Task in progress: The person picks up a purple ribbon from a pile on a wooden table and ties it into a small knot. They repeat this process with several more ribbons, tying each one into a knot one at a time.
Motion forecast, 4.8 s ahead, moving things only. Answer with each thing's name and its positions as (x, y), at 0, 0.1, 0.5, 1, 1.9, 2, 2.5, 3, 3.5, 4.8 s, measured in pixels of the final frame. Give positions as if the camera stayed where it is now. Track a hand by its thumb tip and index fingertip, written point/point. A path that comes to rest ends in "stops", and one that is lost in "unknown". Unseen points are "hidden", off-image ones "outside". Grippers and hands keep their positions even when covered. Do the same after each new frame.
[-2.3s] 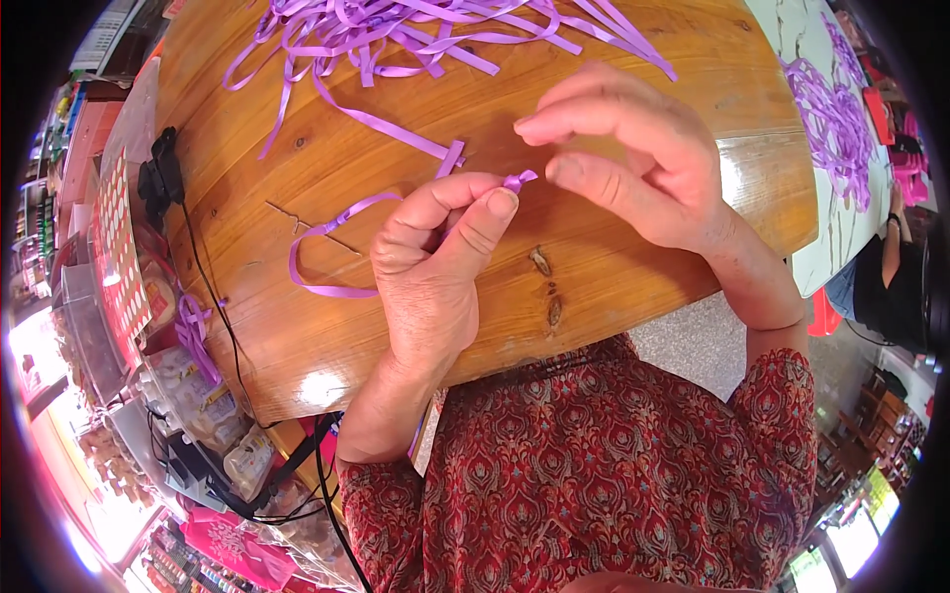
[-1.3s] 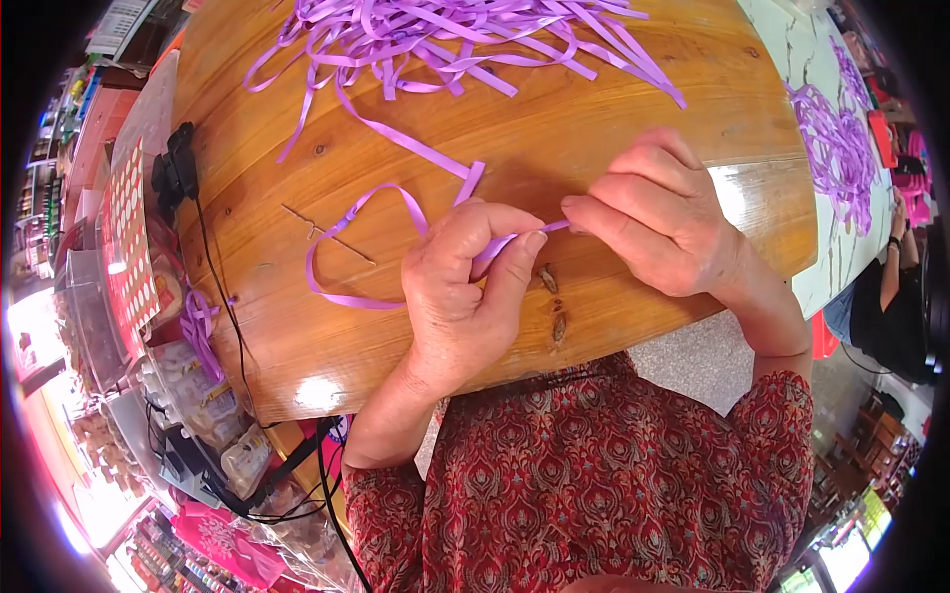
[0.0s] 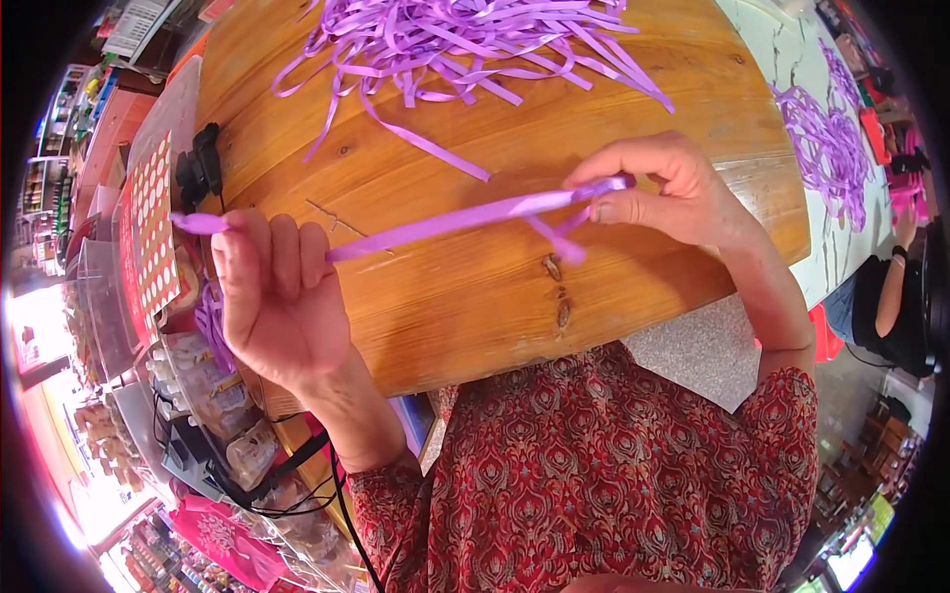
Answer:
purple ribbon: (423, 230) (438, 205) (480, 161) (461, 187) (375, 199) (377, 198) (376, 190) (379, 188) (374, 181) (388, 185)
left hand: (224, 249)/(226, 223) (240, 237)/(245, 213) (490, 179)/(469, 131) (443, 187)/(434, 158) (528, 189)/(527, 180) (529, 194)/(526, 181) (518, 187)/(516, 181) (523, 197)/(521, 188) (536, 206)/(534, 203) (549, 192)/(546, 181)
right hand: (595, 214)/(580, 190) (608, 190)/(591, 170) (578, 199)/(563, 180) (600, 193)/(593, 173) (608, 188)/(595, 135) (595, 190)/(581, 135) (593, 193)/(582, 162) (585, 215)/(571, 179) (580, 211)/(565, 197) (568, 201)/(557, 166)

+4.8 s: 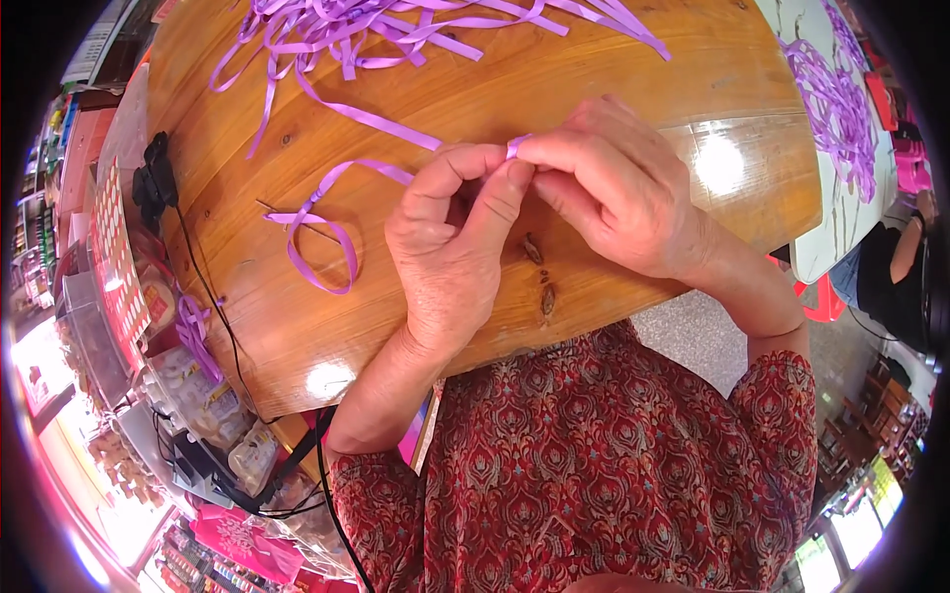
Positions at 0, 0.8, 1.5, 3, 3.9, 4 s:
left hand: (517, 168)/(513, 154) (507, 174)/(507, 165) (501, 173)/(498, 166) (513, 209)/(506, 180) (500, 203)/(490, 179) (498, 204)/(489, 179)
right hand: (543, 174)/(525, 138) (557, 192)/(514, 151) (532, 188)/(526, 158) (552, 179)/(545, 168) (545, 178)/(535, 171) (545, 177)/(535, 170)

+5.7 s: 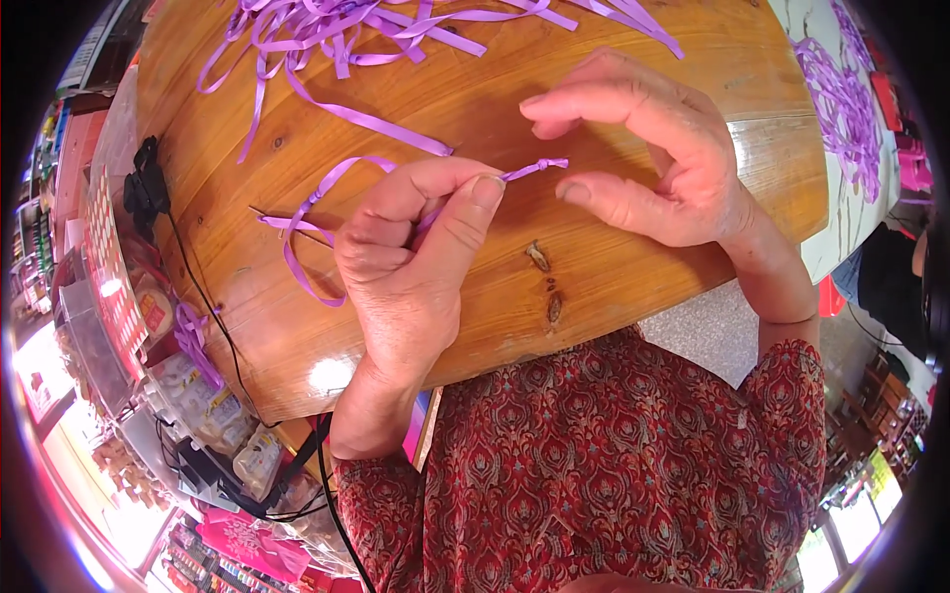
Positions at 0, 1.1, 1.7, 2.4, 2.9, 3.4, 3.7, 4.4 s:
purple ribbon: (327, 182) (320, 168) (363, 248) (490, 77) (470, 67) (478, 198) (406, 211) (436, 203)
left hand: (487, 188)/(482, 171) (303, 221)/(289, 212) (331, 215)/(321, 207) (200, 288)/(196, 287) (185, 290)/(186, 279) (297, 222)/(279, 192) (382, 234)/(357, 188) (413, 218)/(384, 183)
right hand: (574, 170)/(549, 130) (514, 120)/(483, 94) (364, 203)/(341, 180) (841, 62)/(820, 37) (838, 46)/(821, 25) (716, 21)/outside (473, 206)/(439, 149) (477, 196)/(443, 143)

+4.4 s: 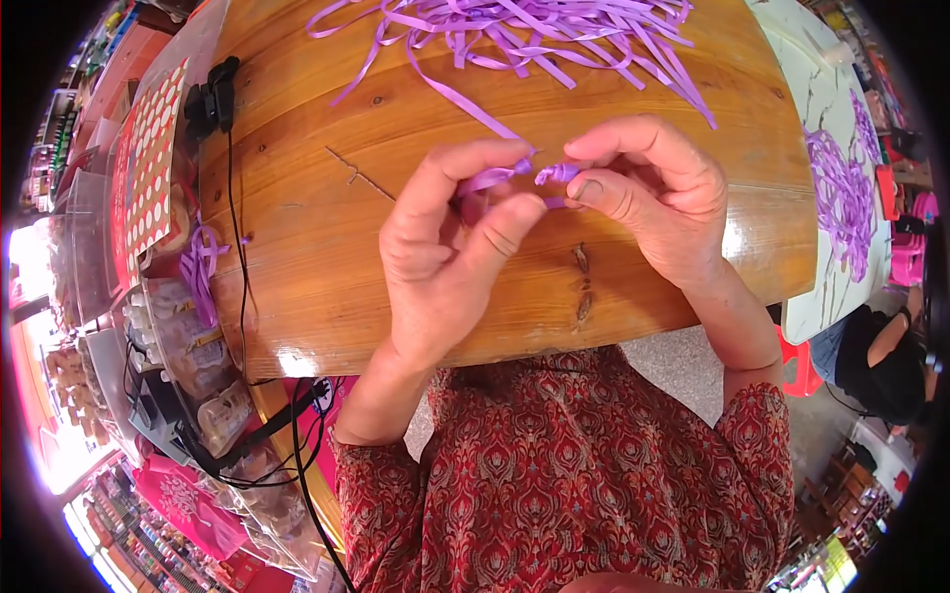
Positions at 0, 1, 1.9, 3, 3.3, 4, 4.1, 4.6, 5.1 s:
purple ribbon: (549, 185) (534, 192) (551, 195) (511, 181) (535, 209) (550, 190) (549, 187) (552, 193) (538, 179)
left hand: (522, 193)/(513, 155) (545, 206)/(542, 183) (519, 190)/(516, 152) (543, 228)/(529, 194) (561, 225)/(548, 178) (528, 205)/(529, 183) (527, 205)/(526, 181) (536, 205)/(529, 182) (544, 220)/(534, 202)
right hand: (581, 190)/(572, 141) (562, 214)/(553, 215) (583, 189)/(578, 161) (561, 218)/(558, 216) (572, 193)/(545, 187) (580, 199)/(568, 173) (581, 202)/(570, 172) (585, 207)/(574, 177) (591, 215)/(578, 193)

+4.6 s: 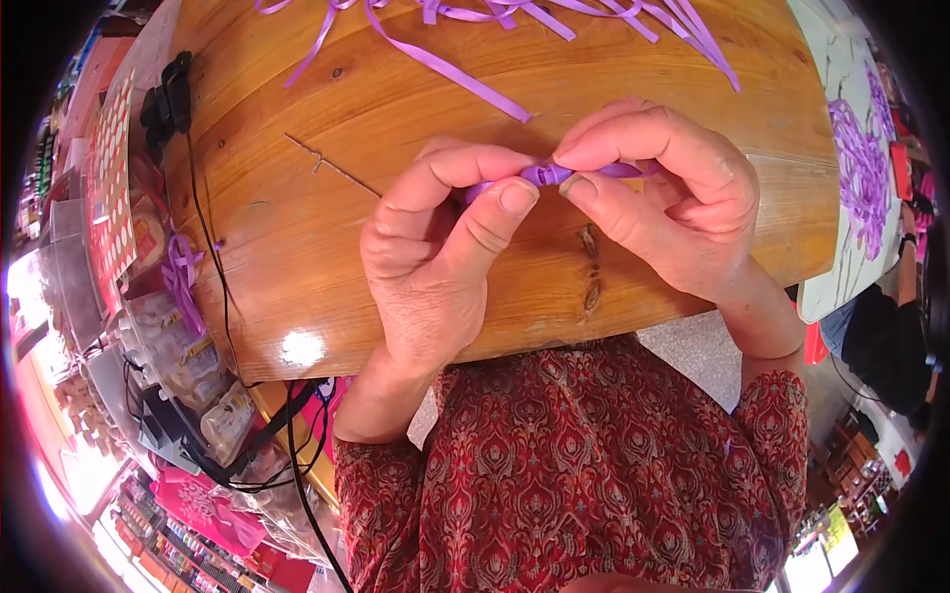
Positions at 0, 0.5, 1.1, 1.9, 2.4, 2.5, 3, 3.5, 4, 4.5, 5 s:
purple ribbon: (545, 175) (527, 161) (534, 162) (541, 165) (541, 162) (543, 161) (559, 161) (554, 167) (550, 164) (565, 160) (561, 168)
left hand: (527, 190)/(516, 164) (537, 209)/(524, 190) (548, 218)/(532, 202) (549, 216)/(538, 198) (551, 212)/(545, 192) (554, 213)/(548, 194) (572, 252)/(554, 223) (586, 273)/(571, 251) (553, 210)/(551, 194) (576, 219)/(578, 181) (583, 235)/(574, 221)
right hand: (586, 190)/(573, 157) (595, 202)/(578, 179) (601, 217)/(583, 187) (591, 219)/(575, 179) (598, 218)/(585, 141) (596, 227)/(588, 155) (595, 251)/(609, 206) (605, 280)/(612, 226) (589, 239)/(586, 165) (604, 218)/(609, 154) (602, 264)/(616, 203)

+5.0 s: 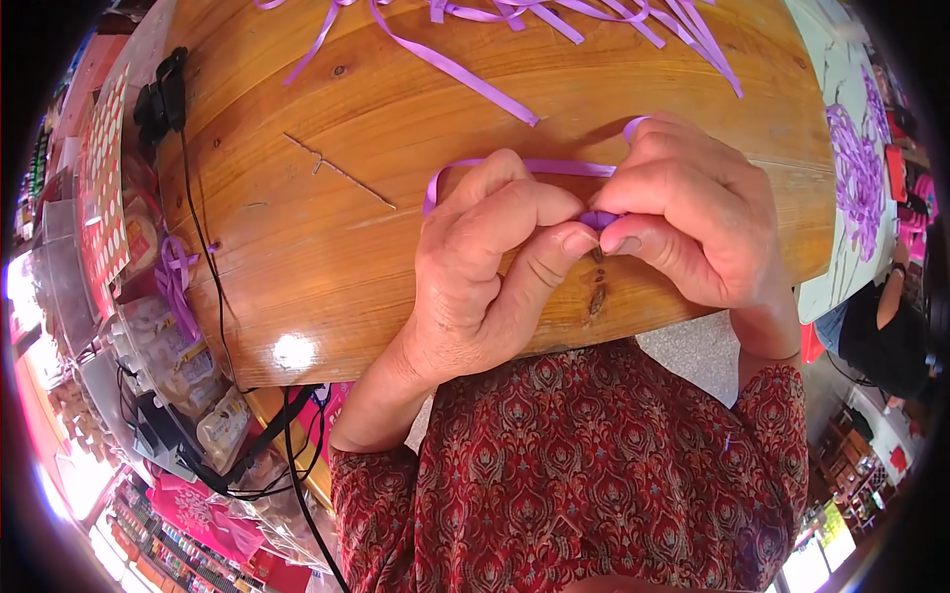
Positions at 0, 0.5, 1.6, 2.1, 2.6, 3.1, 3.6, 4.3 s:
purple ribbon: (561, 168) (567, 177) (572, 175) (568, 177) (582, 164) (697, 85) hidden hidden
purple ribbon: (450, 67) (450, 67) (450, 67) (450, 67) (450, 67) (450, 67) (450, 67) (390, 29)
left hand: (583, 234)/(573, 220) (605, 283)/(589, 262) (623, 311)/(604, 293) (603, 274)/(592, 269) (549, 197)/(585, 200) (481, 192)/(485, 159) (492, 175)/(502, 164) (538, 155)/(528, 180)
right hand: (602, 262)/(615, 202) (618, 308)/(633, 250) (622, 293)/(631, 255) (603, 282)/(624, 235) (617, 241)/(618, 187) (786, 155)/(785, 136) (855, 140)/(865, 128) (463, 70)/(469, 43)

